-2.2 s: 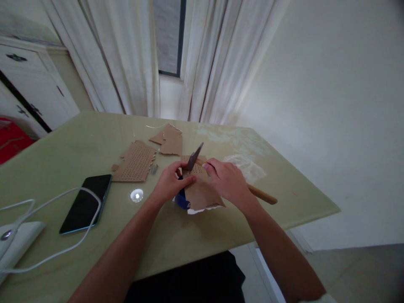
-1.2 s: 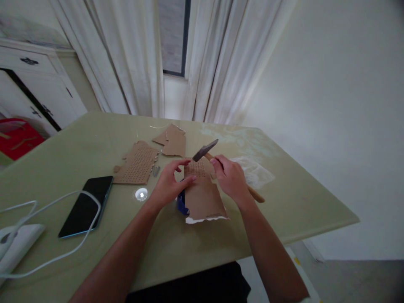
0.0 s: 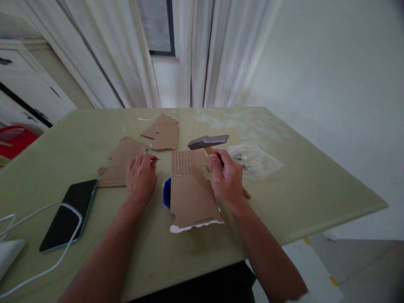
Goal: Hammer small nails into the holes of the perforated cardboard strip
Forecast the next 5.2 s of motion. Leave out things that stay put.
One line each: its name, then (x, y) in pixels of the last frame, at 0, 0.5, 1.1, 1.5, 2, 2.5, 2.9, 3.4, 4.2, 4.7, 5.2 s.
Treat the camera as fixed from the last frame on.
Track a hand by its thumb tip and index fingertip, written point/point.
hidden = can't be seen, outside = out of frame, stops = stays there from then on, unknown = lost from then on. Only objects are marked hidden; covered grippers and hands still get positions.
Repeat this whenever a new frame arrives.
hammer with wooden handle: (211, 152) (210, 154) (209, 154) (208, 154) (206, 155) (200, 155) (196, 155) (198, 159) (200, 162) (201, 163) (209, 139)
small steel nail: (157, 159) (180, 171) (183, 172) (183, 171) (184, 172) (185, 170) (186, 170) (186, 173) hidden hidden hidden
left hand: (155, 161)/(158, 161) (175, 167)/(175, 166) (179, 170)/(180, 168) (180, 170)/(181, 169) (179, 171)/(182, 168) (181, 170)/(184, 168) (182, 170)/(186, 168) (183, 171)/(187, 171) (188, 178)/(185, 164) (187, 179)/(185, 164) (182, 169)/(175, 156)
right hand: (214, 155)/(209, 157) (213, 156)/(208, 157) (212, 156)/(207, 158) (210, 157)/(206, 159) (208, 157)/(205, 160) (205, 159)/(207, 164) (200, 157)/(206, 163) (201, 160)/(206, 167) (204, 164)/(207, 169) (203, 167)/(206, 171) (211, 142)/(211, 147)

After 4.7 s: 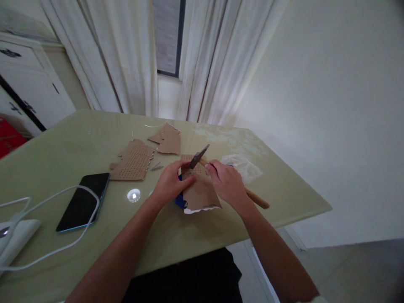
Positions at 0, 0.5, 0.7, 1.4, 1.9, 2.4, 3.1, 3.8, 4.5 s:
hammer with wooden handle: (205, 164) (212, 147) (216, 150) (217, 153) (216, 154) stops
small steel nail: hidden hidden hidden (158, 167) (158, 166) (166, 158) (192, 172) stops
left hand: (193, 177)/(191, 165) (188, 169)/(182, 158) (187, 171)/(183, 160) (156, 168)/(155, 167) (155, 167)/(155, 168) (166, 160)/(166, 158) (188, 167)/(190, 169) stops
right hand: (207, 167)/(207, 171) (214, 149)/(212, 153) (218, 150)/(215, 154) (219, 154)/(216, 158) (218, 155)/(216, 159) stops

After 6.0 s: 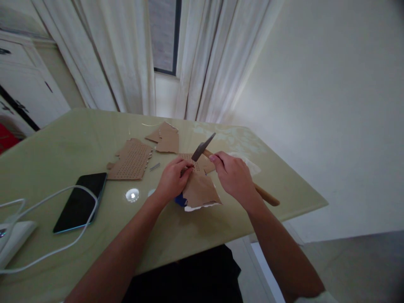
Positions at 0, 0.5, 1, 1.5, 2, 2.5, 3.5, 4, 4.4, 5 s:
hammer with wooden handle: (208, 154) (206, 161) (208, 158) (206, 160) (209, 148) (209, 157) (199, 167) (198, 167) (207, 160) (209, 157)
left hand: (191, 168)/(193, 169) (191, 169)/(193, 171) (194, 173)/(193, 168) (196, 176)/(192, 165) (187, 166)/(183, 157) (185, 162)/(182, 161) (185, 160)/(181, 159) (186, 161)/(182, 159) (183, 162)/(181, 161) (159, 160)/(157, 159)
right hand: (212, 157)/(212, 164) (211, 160)/(212, 167) (211, 159)/(211, 165) (209, 162)/(209, 167) (211, 150)/(210, 155) (212, 156)/(210, 162) (196, 166)/(201, 174) (196, 166)/(200, 174) (206, 157)/(205, 167) (209, 155)/(208, 164)

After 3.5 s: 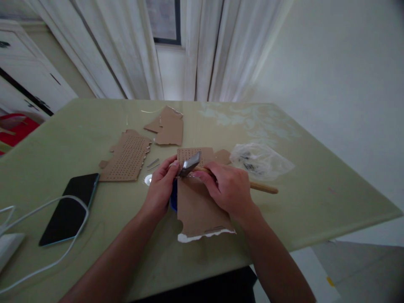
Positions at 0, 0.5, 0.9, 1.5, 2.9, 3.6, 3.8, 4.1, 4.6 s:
hammer with wooden handle: (201, 168) (201, 169) (213, 159) (217, 154) (215, 154) stops
left hand: (183, 159)/(182, 155) (184, 160)/(182, 155) (181, 161)/(181, 158) (155, 157)/(154, 154) (192, 164)/(192, 165) (189, 170)/(193, 170) stops
right hand: (196, 170)/(206, 176) (195, 169)/(205, 177) (210, 157)/(212, 167) (216, 152)/(216, 162) (213, 152)/(216, 161) stops

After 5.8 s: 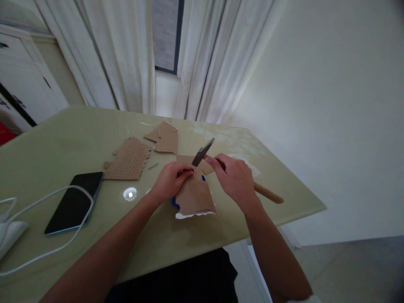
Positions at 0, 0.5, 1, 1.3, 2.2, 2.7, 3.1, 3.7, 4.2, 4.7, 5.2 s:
small steel nail: hidden hidden hidden hidden hidden (158, 167) (158, 168) (155, 158) (190, 173) (193, 175) (194, 175)
left hand: (191, 171)/(194, 172) (192, 173)/(194, 174) (197, 182)/(192, 172) (197, 183)/(192, 171) (156, 167)/(154, 170) (155, 167)/(154, 168) (156, 167)/(155, 168) (155, 160)/(155, 160) (187, 169)/(187, 170) (190, 172)/(190, 173) (189, 172)/(190, 173)
right hand: (208, 157)/(214, 167) (209, 158)/(213, 168) (208, 165)/(210, 173) (209, 164)/(211, 170) (214, 158)/(213, 164) (217, 157)/(215, 163) (216, 157)/(214, 164) (215, 157)/(214, 164) stops

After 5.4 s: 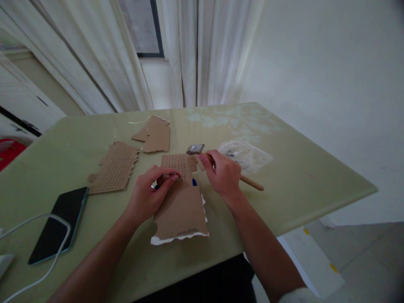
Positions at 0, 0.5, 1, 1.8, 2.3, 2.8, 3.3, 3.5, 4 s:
hammer with wooden handle: (203, 156) (202, 156) (200, 151) (202, 155) (199, 165) (200, 172) (200, 147) (200, 140) (202, 148)
small steel nail: (148, 172) (148, 172) (148, 172) (148, 172) (148, 172) (148, 172) (148, 165) (148, 162) (147, 155)
left hand: (174, 176)/(178, 176) (178, 176)/(182, 175) (182, 174)/(186, 175) (182, 175)/(189, 176) (188, 182)/(188, 176) (190, 185)/(187, 171) (164, 162)/(168, 159) (150, 166)/(149, 165) (147, 159)/(150, 156)
right hand: (200, 153)/(205, 159) (199, 155)/(204, 160) (192, 151)/(206, 161) (195, 156)/(207, 166) (196, 163)/(207, 171) (198, 170)/(205, 176) (196, 147)/(206, 156) (197, 137)/(206, 147) (200, 147)/(205, 155)

